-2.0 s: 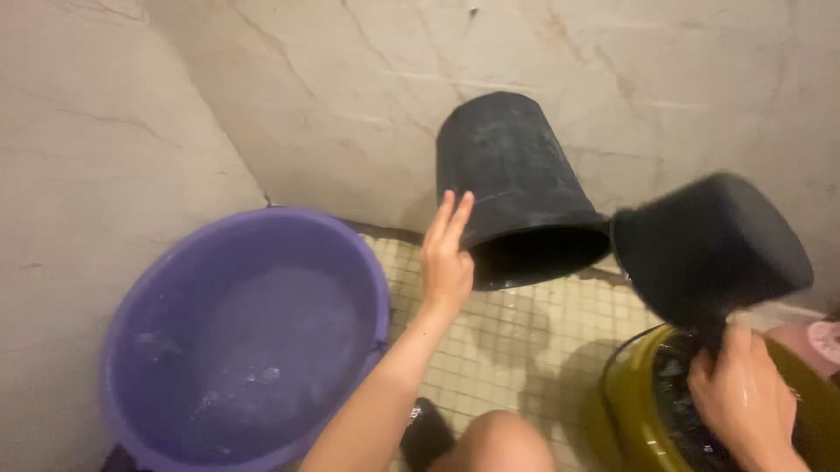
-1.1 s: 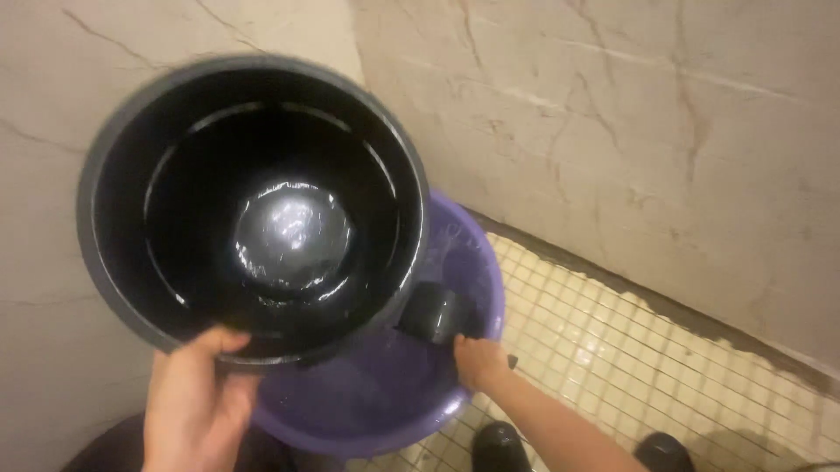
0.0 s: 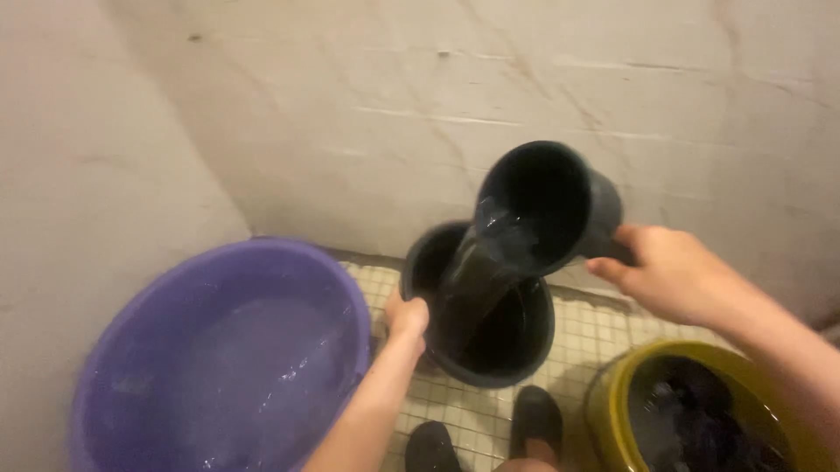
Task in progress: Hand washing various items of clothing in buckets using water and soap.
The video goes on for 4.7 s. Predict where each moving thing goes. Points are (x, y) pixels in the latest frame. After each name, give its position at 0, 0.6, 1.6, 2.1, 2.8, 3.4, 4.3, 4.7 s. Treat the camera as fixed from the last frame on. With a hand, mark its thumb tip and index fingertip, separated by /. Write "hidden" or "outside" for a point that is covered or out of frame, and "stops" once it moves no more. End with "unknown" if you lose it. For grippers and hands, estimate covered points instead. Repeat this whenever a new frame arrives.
black plastic bucket: (478, 312) (488, 371) (496, 266) (518, 281) (512, 208) (469, 279) (440, 291) (440, 291)
black water dipper: (546, 210) (564, 226) (656, 237) (641, 232) (643, 233) (702, 239) (570, 318) (591, 325)
left hand: (415, 300)/(408, 275) (458, 333)/(449, 312) (468, 283)/(479, 268) (502, 285)/(513, 269) (513, 263)/(525, 260) (420, 294)/(412, 279) (426, 331)/(395, 346) (516, 314)/(502, 300)
right hand: (592, 260)/(621, 248) (601, 305)/(625, 295) (688, 355)/(710, 348) (673, 341)/(692, 334) (669, 337)/(687, 332) (685, 335)/(702, 338) (558, 324)/(555, 331) (561, 333)/(572, 343)

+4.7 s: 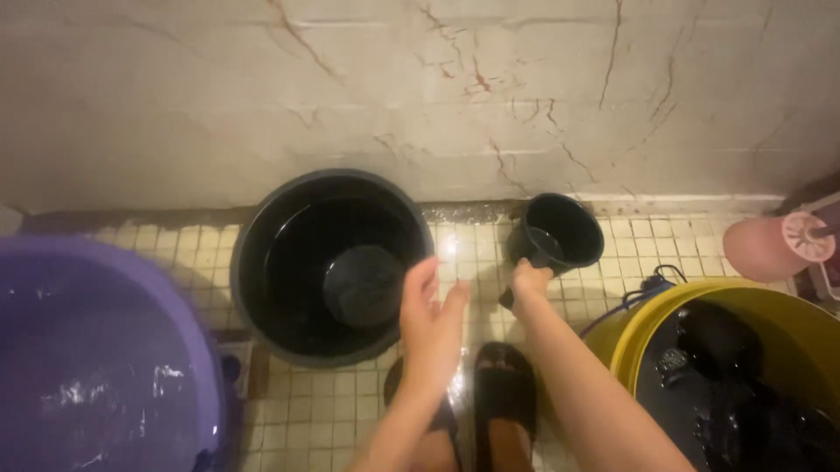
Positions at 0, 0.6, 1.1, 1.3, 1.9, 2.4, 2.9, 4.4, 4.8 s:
small black garment: (728, 387) (728, 387) (692, 373) (681, 359) (811, 419) (665, 416) outside outside (815, 381)
left hand: (462, 284)/(436, 260) (594, 257)/(569, 216) (777, 429)/(766, 401) outside/(737, 420) (769, 409)/(779, 368) outside/(701, 357) outside/(822, 320) unknown
right hand: (522, 256)/(535, 264) (644, 225)/(652, 195) (702, 456)/(747, 383) (702, 453)/(706, 411) outside (732, 429)/(718, 396) outside outside outside

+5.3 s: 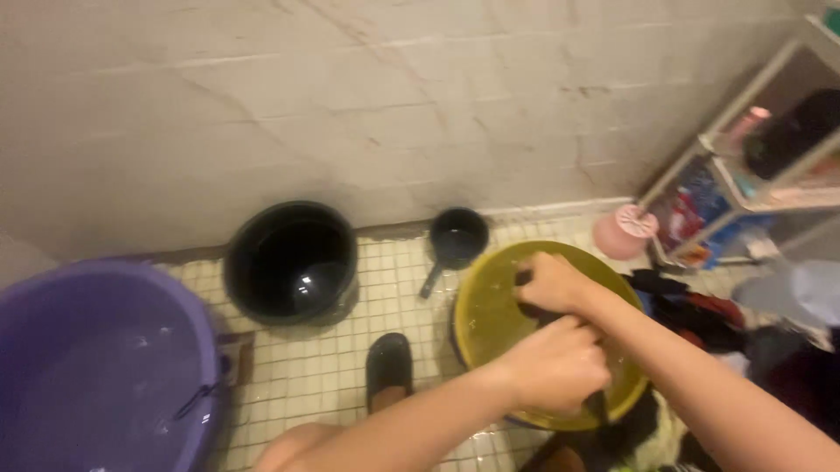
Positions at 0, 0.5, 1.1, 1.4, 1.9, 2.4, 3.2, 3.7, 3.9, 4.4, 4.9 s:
small black garment: (551, 319) (293, 223) hidden hidden hidden hidden hidden hidden hidden hidden hidden
large black shorts: (801, 380) (801, 380) (801, 380) (801, 380) outside outside (525, 310) (528, 331) (532, 327) stops
left hand: (584, 402)/(598, 383) (222, 179)/(218, 189) (643, 244)/(632, 235) (770, 296)/(765, 295) outside (748, 296)/(801, 240) (531, 393)/(516, 327) (499, 353)/(503, 341) (520, 357)/(519, 330) (546, 396)/(535, 372) (520, 388)/(504, 355)
right hand: (514, 295)/(518, 282) (344, 187)/(330, 198) (677, 273)/(675, 267) (818, 436)/outside outside unknown

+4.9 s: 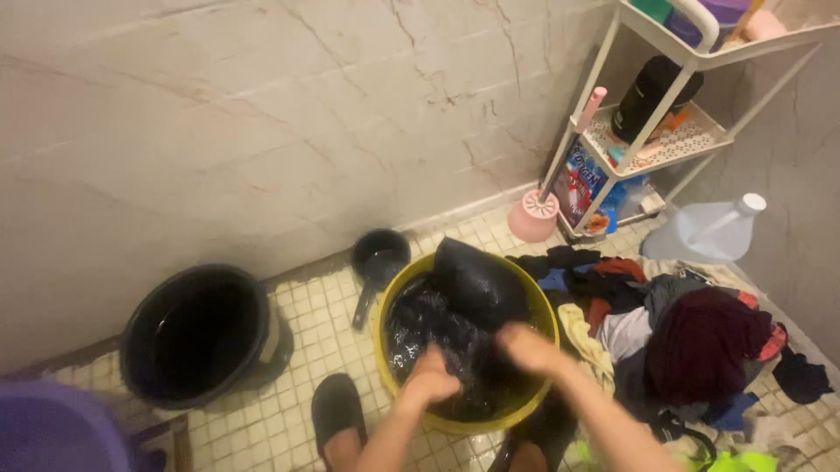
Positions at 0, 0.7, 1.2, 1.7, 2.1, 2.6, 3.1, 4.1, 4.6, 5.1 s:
large black shorts: (462, 328) (496, 302) (460, 335) (466, 331) (467, 345) (474, 334) (504, 241) (457, 296) (458, 352) (450, 343)
left hand: (461, 399)/(442, 367) (403, 299)/(404, 277) (429, 313)/(425, 326) (460, 356)/(455, 347) (451, 368)/(435, 367) (417, 271)/(397, 252) (581, 14)/(550, 27) (408, 297)/(400, 253) (426, 381)/(424, 344) (445, 414)/(417, 362)
right hand: (505, 348)/(504, 348) (532, 184)/(518, 202) (497, 359)/(505, 353) (491, 347)/(490, 345) (497, 354)/(497, 355) (566, 278)/(562, 275) (617, 292)/(675, 134) (461, 244)/(472, 216) (479, 355)/(475, 324) (481, 357)/(472, 336)

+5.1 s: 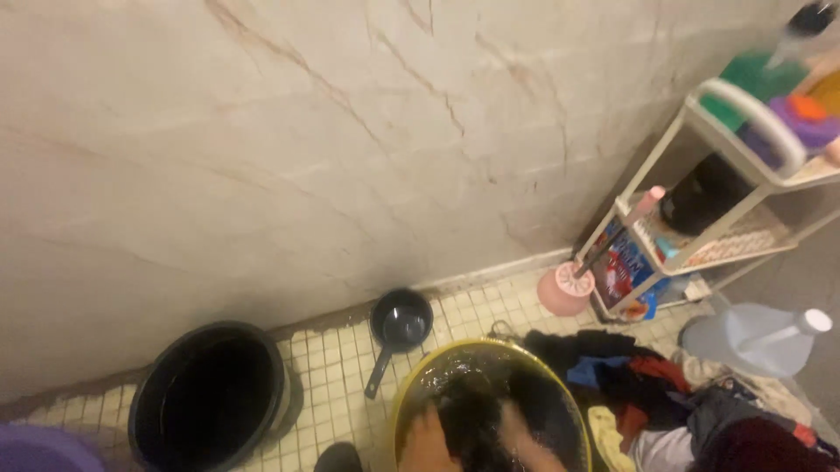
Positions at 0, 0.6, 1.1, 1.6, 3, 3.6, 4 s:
large black shorts: (475, 420) (555, 382) (625, 347) (533, 316) (543, 420) (508, 427) (498, 436)
left hand: outside/(442, 443) outside/(439, 394) (440, 343)/(438, 320) (435, 324)/(462, 309) outside outside outside
right hand: (506, 436)/(497, 409) (602, 362)/(594, 300) outside (597, 359)/(569, 341) (488, 302)/(479, 326) (450, 364)/(456, 361) (437, 365)/(453, 353)

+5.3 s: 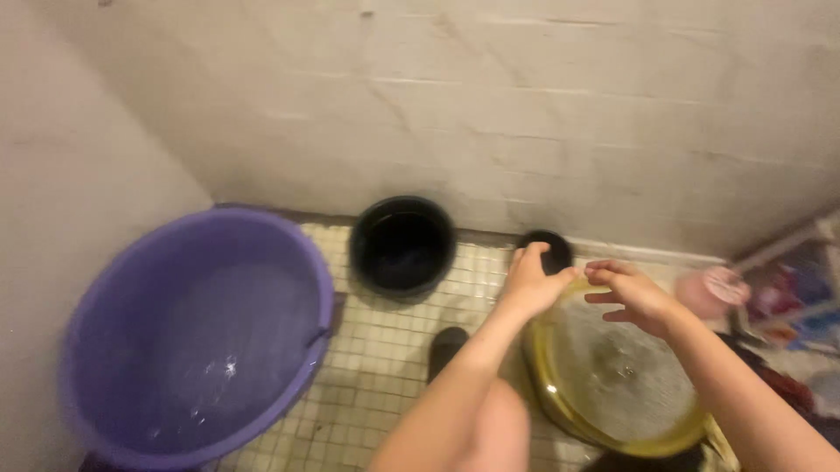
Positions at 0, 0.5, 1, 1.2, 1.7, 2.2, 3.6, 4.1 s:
maroon garment: outside outside outside outside (815, 391) (603, 336) (629, 346) (632, 338)
left hand: (575, 272)/(542, 244) (728, 367)/(708, 333) (763, 395)/(737, 364) (757, 387)/(730, 357) (628, 342)/(605, 316) (583, 358)/(550, 340) (585, 352)/(559, 343) (598, 380)/(568, 350)
right hand: (592, 274)/(585, 268) (837, 420)/(819, 412) outside outside (750, 360)/(768, 373) (580, 391)/(587, 387) (539, 377)/(567, 358) (605, 364)/(627, 356)

